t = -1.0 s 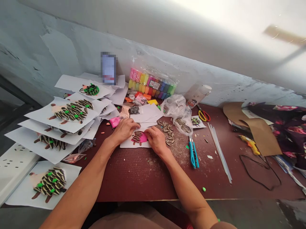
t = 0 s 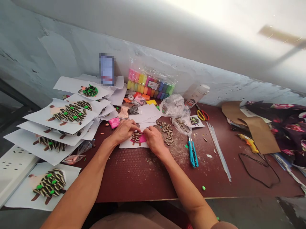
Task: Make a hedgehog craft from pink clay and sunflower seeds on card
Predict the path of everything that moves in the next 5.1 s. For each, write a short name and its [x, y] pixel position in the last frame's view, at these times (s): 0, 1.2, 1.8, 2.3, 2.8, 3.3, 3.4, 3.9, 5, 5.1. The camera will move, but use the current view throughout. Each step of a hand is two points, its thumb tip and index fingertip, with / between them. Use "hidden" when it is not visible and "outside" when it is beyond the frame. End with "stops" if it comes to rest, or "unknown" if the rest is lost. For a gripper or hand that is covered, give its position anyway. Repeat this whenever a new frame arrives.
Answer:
striped sunflower seed: hidden hidden hidden hidden [149, 129] [151, 130] [151, 130] [151, 131] [143, 134] [142, 134]
right hand: [146, 133]/[143, 136] [145, 134]/[142, 134] [160, 122]/[158, 123] [159, 121]/[158, 121] [150, 130]/[148, 131] [152, 130]/[150, 132] [154, 130]/[152, 132] [153, 131]/[150, 132] [146, 135]/[142, 135] [146, 134]/[142, 135]

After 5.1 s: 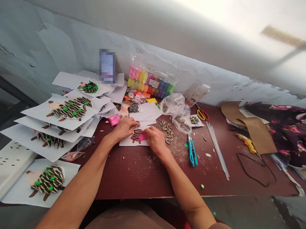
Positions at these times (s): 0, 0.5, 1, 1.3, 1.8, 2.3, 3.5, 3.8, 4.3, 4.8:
right hand: [146, 133]/[142, 133] [145, 132]/[142, 134] [148, 130]/[147, 131] [165, 125]/[163, 126] [163, 124]/[162, 124] [162, 124]/[161, 125] [150, 133]/[148, 135] [149, 133]/[147, 134] [148, 133]/[146, 135] [147, 133]/[146, 134]

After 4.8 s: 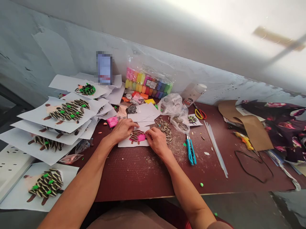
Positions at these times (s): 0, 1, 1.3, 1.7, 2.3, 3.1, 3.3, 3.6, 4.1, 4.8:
right hand: [146, 134]/[144, 135] [165, 127]/[163, 126] [161, 126]/[160, 124] [161, 125]/[160, 125] [149, 134]/[146, 134] [145, 135]/[141, 135] [145, 135]/[142, 136] [144, 135]/[142, 137] [143, 134]/[141, 136] [162, 125]/[159, 125]

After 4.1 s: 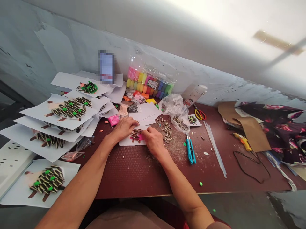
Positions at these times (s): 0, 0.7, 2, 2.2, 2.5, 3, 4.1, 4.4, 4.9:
striped sunflower seed: hidden hidden hidden hidden hidden [151, 128] [142, 133] [141, 133] hidden
right hand: [144, 133]/[142, 136] [162, 125]/[160, 124] [161, 128]/[156, 127] [163, 126]/[158, 124] [158, 126]/[158, 126] [153, 129]/[151, 131] [143, 135]/[142, 136] [143, 135]/[141, 136] [147, 131]/[145, 133]

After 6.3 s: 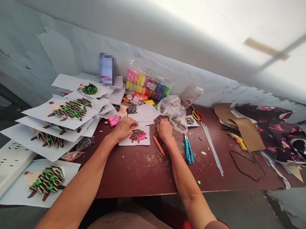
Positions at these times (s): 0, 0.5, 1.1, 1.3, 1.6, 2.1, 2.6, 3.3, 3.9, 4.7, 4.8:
left hand: [134, 125]/[137, 127] [138, 128]/[141, 129] [139, 129]/[141, 130] [139, 129]/[141, 131] [139, 129]/[141, 131] [139, 129]/[140, 131] [138, 126]/[140, 129] [129, 124]/[131, 125] [129, 124]/[131, 124] [129, 125]/[130, 127] [129, 124]/[130, 126]
right hand: [161, 123]/[160, 123] [149, 135]/[145, 135] [148, 134]/[145, 135] [147, 135]/[145, 136] [146, 135]/[144, 136] [146, 134]/[144, 136] [154, 130]/[153, 132] [163, 129]/[162, 129] [163, 127]/[160, 127] [160, 126]/[159, 126] [161, 126]/[159, 126]

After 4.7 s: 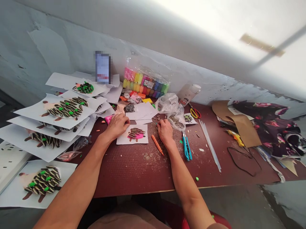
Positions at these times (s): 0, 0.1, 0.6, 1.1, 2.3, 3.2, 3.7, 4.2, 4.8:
striped sunflower seed: hidden hidden [148, 130] [143, 132] [142, 133] hidden hidden hidden hidden
left hand: [127, 123]/[128, 125] [127, 123]/[128, 125] [130, 122]/[132, 124] [131, 123]/[134, 125] [134, 125]/[136, 126] [127, 121]/[129, 123] [126, 123]/[127, 125] [127, 124]/[128, 124] [129, 123]/[129, 125]
right hand: [158, 125]/[157, 125] [159, 124]/[158, 124] [151, 131]/[148, 130] [145, 133]/[143, 135] [144, 133]/[143, 135] [160, 127]/[159, 128] [162, 128]/[160, 128] [160, 127]/[158, 127] [153, 129]/[150, 130]

